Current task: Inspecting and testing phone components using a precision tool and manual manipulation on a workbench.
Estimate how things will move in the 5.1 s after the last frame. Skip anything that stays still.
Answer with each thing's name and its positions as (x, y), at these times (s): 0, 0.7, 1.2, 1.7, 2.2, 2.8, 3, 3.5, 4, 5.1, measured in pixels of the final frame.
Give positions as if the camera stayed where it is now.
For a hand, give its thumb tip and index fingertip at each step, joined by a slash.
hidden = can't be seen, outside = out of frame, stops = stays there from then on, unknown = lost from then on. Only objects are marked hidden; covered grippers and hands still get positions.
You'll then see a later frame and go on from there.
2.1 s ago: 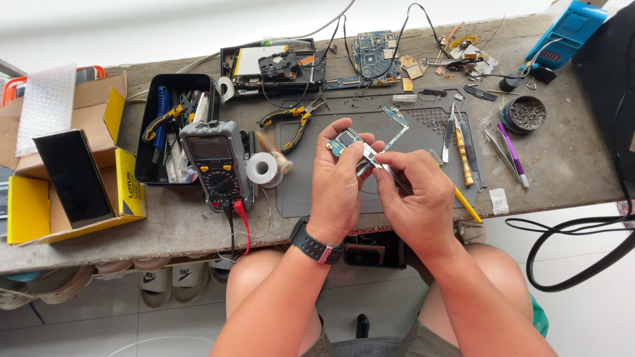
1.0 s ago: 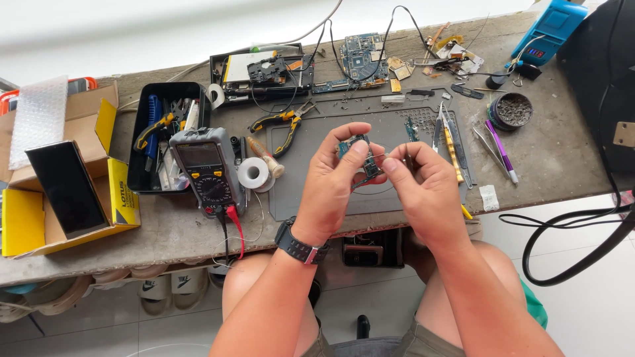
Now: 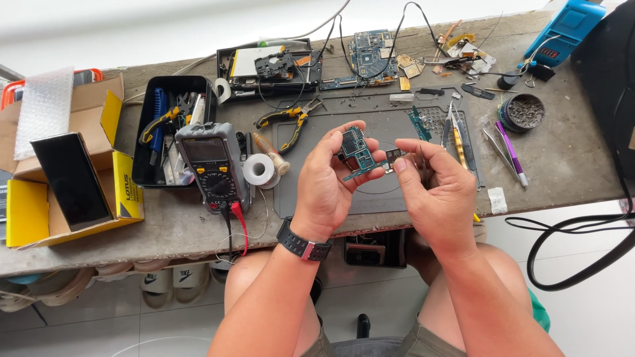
teal phone motherboard with long narrow arm: (361, 157) (360, 155) (359, 154) (364, 154) (381, 148) (389, 151) (387, 150) (391, 154) (390, 162) (385, 158)
small square metal shield cover: (394, 155) (393, 152) (392, 152) (400, 152) (405, 151) hidden hidden hidden (417, 143) (423, 135)
dark metal precision tweezers: (424, 169) (422, 169) (420, 169) (422, 169) (436, 170) (424, 175) (422, 176) (424, 171) (452, 168) (455, 151)
left hand: (335, 135)/(359, 124) (333, 136)/(357, 124) (331, 135)/(356, 124) (343, 140)/(360, 126) (363, 150)/(370, 133) (384, 153)/(389, 154) (386, 153)/(390, 158) (388, 156)/(391, 166) (376, 155)/(381, 142) (372, 159)/(375, 138)
right hand: (401, 160)/(402, 143) (397, 159)/(400, 141) (388, 163)/(399, 140) (404, 162)/(401, 138) (413, 156)/(412, 144) (401, 161)/(399, 150) (403, 162)/(400, 149) (411, 161)/(407, 145) (428, 153)/(430, 135) (431, 143)/(429, 130)

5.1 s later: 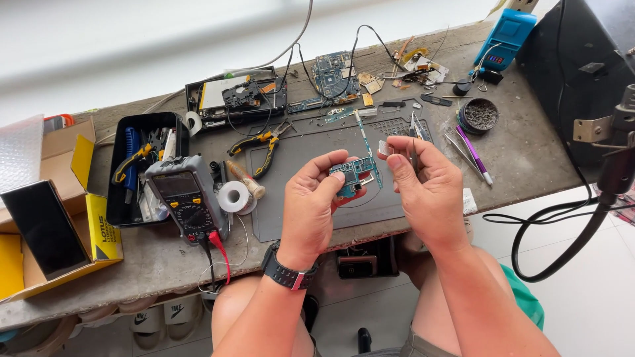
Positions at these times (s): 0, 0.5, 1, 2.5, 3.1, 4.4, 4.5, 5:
small square metal shield cover: (384, 148) (382, 153) (380, 154) (380, 154) (380, 153) (365, 165) (363, 167) (358, 170)
dark metal precision tweezers: (415, 160) (414, 163) (412, 163) (414, 163) (414, 165) (402, 175) (400, 176) (395, 179)
right hand: (392, 154)/(389, 142) (391, 157)/(392, 143) (388, 159)/(390, 144) (391, 156)/(390, 143) (390, 156)/(391, 144) (375, 164)/(373, 151) (374, 168)/(371, 156) (369, 170)/(365, 158)

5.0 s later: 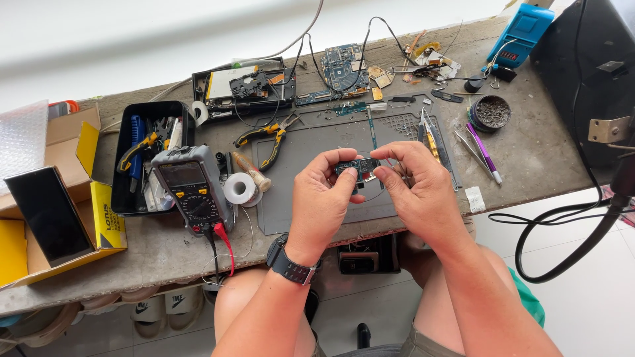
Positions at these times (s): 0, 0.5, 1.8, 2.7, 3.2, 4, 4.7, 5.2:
dark metal precision tweezers: (405, 175) (403, 176) (420, 166) (403, 170) stops
left hand: (352, 170)/(355, 154) (352, 170)/(355, 154) (358, 164)/(351, 163) (364, 171)/(358, 164) (361, 161)/(363, 166) (366, 173)/(365, 158) stops
right hand: (379, 165)/(374, 152) (376, 164)/(373, 155) (394, 158)/(390, 152) (377, 163)/(377, 171) (373, 162)/(369, 168) (380, 165)/(375, 160) (378, 164)/(374, 158) (376, 171)/(375, 154)

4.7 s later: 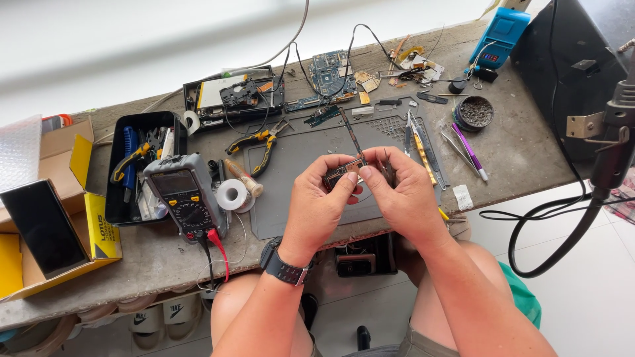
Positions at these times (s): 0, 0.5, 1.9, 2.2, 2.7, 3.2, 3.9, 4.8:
teal phone motherboard with long narrow arm: (345, 173) (345, 174) (346, 175) (346, 176) (348, 180) (347, 181) (344, 177) (308, 156)
dark metal precision tweezers: (388, 173) (387, 174) (387, 174) (387, 174) (389, 176) (386, 177) (395, 172) (382, 184)
left hand: (353, 174)/(354, 160) (353, 177)/(354, 162) (350, 171)/(355, 164) (349, 170)/(354, 165) (353, 171)/(361, 176) (353, 171)/(358, 181) (346, 166)/(355, 166) (309, 155)/(304, 141)
right hand: (365, 166)/(361, 160) (364, 173)/(363, 156) (369, 172)/(361, 157) (369, 169)/(360, 158) (367, 163)/(364, 174) (367, 165)/(366, 179) (374, 158)/(368, 166) (382, 192)/(380, 182)

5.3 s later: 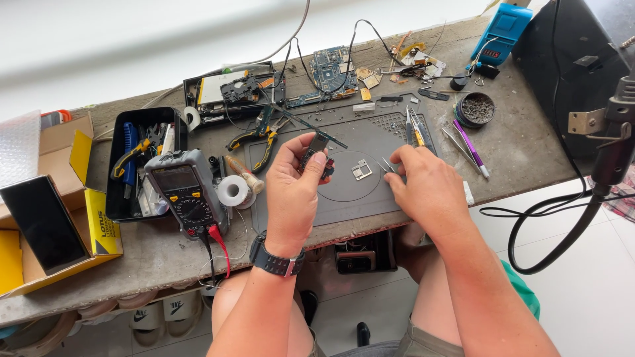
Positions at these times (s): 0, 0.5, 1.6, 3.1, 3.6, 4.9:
teal phone motherboard with long narrow arm: (316, 154) (350, 168) (346, 168) (346, 170) (347, 169) (351, 171)
left hand: (320, 154)/(315, 138) (356, 170)/(360, 154) (348, 171)/(349, 158) (351, 173)/(353, 159) (348, 168)/(352, 160) (359, 168)/(357, 159)
right hand: (393, 180)/(395, 166) (365, 169)/(367, 144) (366, 166)/(365, 146) (366, 171)/(365, 146) (365, 171)/(363, 148) (378, 157)/(369, 156)

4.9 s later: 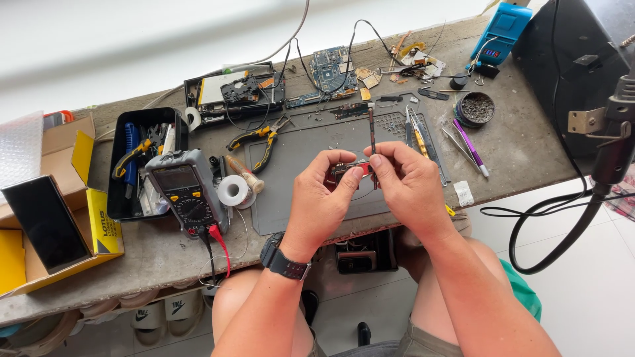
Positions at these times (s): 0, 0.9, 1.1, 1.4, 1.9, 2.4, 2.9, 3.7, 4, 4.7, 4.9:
right hand: (377, 156)/(368, 156) (375, 154)/(369, 154) (374, 157)/(370, 156) (365, 163)/(372, 160) (368, 157)/(368, 155) (368, 162)/(367, 142) (375, 155)/(370, 146) (369, 156)/(370, 148) (365, 164)/(373, 146) (372, 154)/(374, 144) (374, 153)/(371, 143)

